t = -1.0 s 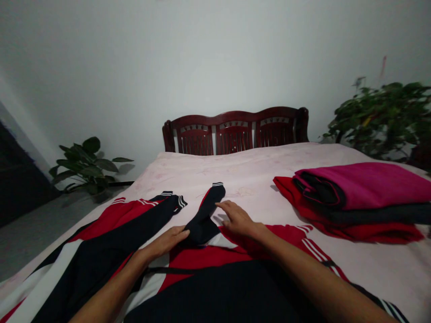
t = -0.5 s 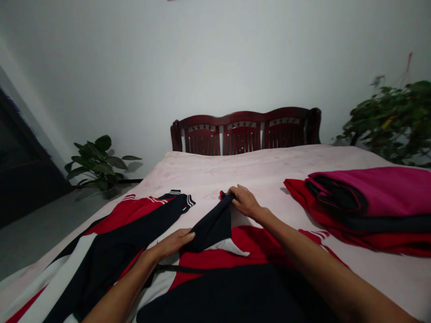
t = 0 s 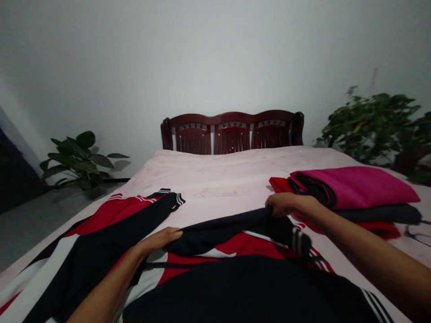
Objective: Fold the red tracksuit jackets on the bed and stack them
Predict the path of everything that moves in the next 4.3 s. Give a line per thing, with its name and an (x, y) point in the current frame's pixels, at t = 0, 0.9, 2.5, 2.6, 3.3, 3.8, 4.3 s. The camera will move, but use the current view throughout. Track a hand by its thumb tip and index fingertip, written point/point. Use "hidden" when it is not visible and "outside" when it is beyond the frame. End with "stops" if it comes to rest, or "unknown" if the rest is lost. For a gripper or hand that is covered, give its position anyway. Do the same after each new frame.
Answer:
red, navy and white tracksuit jacket: (242, 265) (246, 270) (242, 274) (244, 275) (246, 275) (241, 277) (239, 280)
left hand: (187, 232)/(185, 242) (195, 234)/(187, 246) (180, 237)/(185, 235) (187, 234)/(193, 228) (208, 251)/(208, 234) (209, 271)/(209, 248) (187, 273)/(185, 275)
right hand: (277, 218)/(274, 216) (307, 239)/(296, 235) unknown

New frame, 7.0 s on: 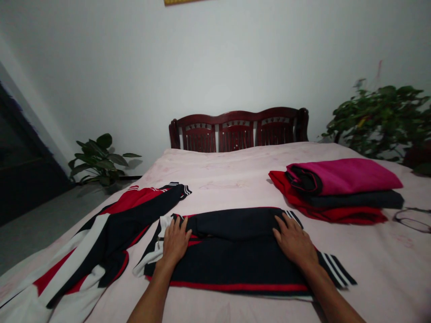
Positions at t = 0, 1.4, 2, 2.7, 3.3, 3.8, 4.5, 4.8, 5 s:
red, navy and white tracksuit jacket: (232, 248) (233, 248) (234, 249) (233, 247) (232, 247) (227, 247) (226, 245) (215, 249) (211, 250)
right hand: (277, 228)/(277, 216) (277, 228)/(277, 216) (277, 228)/(277, 217) (276, 228)/(277, 216) (277, 228)/(277, 216) (300, 223)/(300, 234) (264, 211)/(256, 198) (230, 214)/(226, 204) (224, 231)/(223, 218)

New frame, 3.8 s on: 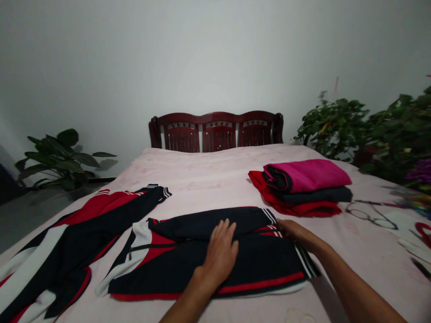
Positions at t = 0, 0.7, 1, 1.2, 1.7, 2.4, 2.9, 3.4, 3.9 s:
red, navy and white tracksuit jacket: (205, 249) (203, 248) (190, 253) (185, 254) (187, 253) (183, 254) (188, 254) (230, 238) (197, 242)
left hand: (233, 242)/(233, 224) (241, 217)/(239, 206) (194, 222)/(197, 218) (180, 227)/(187, 224) (197, 217)/(197, 212) (179, 228)/(184, 219) (212, 237)/(207, 222) (219, 207)/(232, 207) (197, 231)/(195, 217)
right hand: (274, 220)/(273, 230) (241, 210)/(234, 198) (208, 215)/(204, 205) (202, 233)/(202, 220) (209, 231)/(205, 221) (205, 236)/(201, 224) (220, 230)/(213, 231) (231, 201)/(229, 198) (200, 244)/(199, 226)

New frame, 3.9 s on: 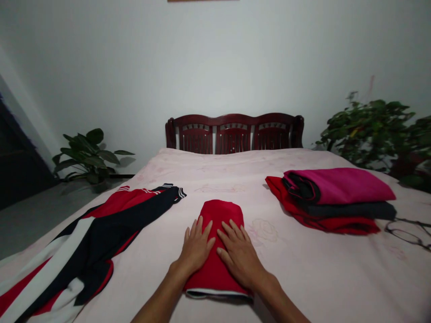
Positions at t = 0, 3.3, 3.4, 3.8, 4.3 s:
red, navy and white tracksuit jacket: (218, 249) (338, 176) stops
red, navy and white tracksuit jacket: (93, 235) (82, 245) (83, 244) (151, 219) (203, 235)
left hand: (214, 236)/(211, 221) (93, 241)/(81, 236) (96, 230)/(93, 230) (182, 196)/(182, 195) (204, 238)/(205, 231)

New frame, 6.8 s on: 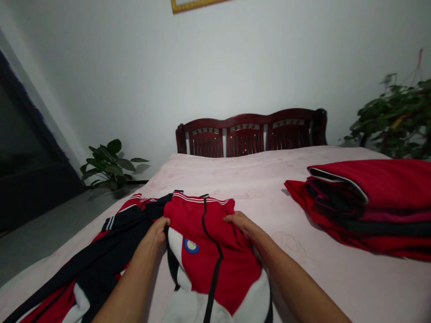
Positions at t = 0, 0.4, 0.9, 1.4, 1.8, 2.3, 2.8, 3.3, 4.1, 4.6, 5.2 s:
red, navy and white tracksuit jacket: (212, 251) (255, 218) (264, 236) (229, 246) (229, 251) (239, 254) (241, 255) (252, 251) (251, 252) (235, 241) (238, 243)
left hand: (174, 206)/(175, 207) (219, 176)/(217, 172) (213, 226)/(211, 229) (157, 225)/(153, 231) (162, 227)/(159, 226) (166, 240)/(165, 239) (185, 230)/(185, 228) (221, 241)/(220, 244) (201, 252)/(212, 246) (187, 214)/(187, 212) (182, 222)/(176, 216)
right hand: (224, 217)/(223, 216) (295, 217)/(292, 210) (294, 244)/(292, 239) (275, 302)/(268, 310) (278, 219)/(285, 219) (304, 221)/(301, 221) (265, 212)/(261, 204) (239, 195)/(238, 191) (309, 194)/(297, 182) unknown

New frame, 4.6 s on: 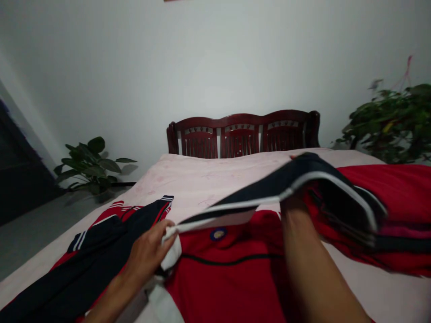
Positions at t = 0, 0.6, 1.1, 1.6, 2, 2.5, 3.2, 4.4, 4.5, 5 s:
red, navy and white tracksuit jacket: (236, 265) (237, 260) (245, 264) (250, 268) (240, 265) (242, 266) (241, 254) (243, 254) (243, 263) (235, 266)
left hand: (176, 231)/(176, 227) (171, 237)/(163, 229) (160, 254)/(153, 242) (151, 267)/(147, 250) (147, 267)/(141, 252) (143, 267)/(137, 254) (139, 267)/(135, 255) (142, 267)/(143, 261) (141, 268)/(143, 262) (148, 281)/(158, 270)

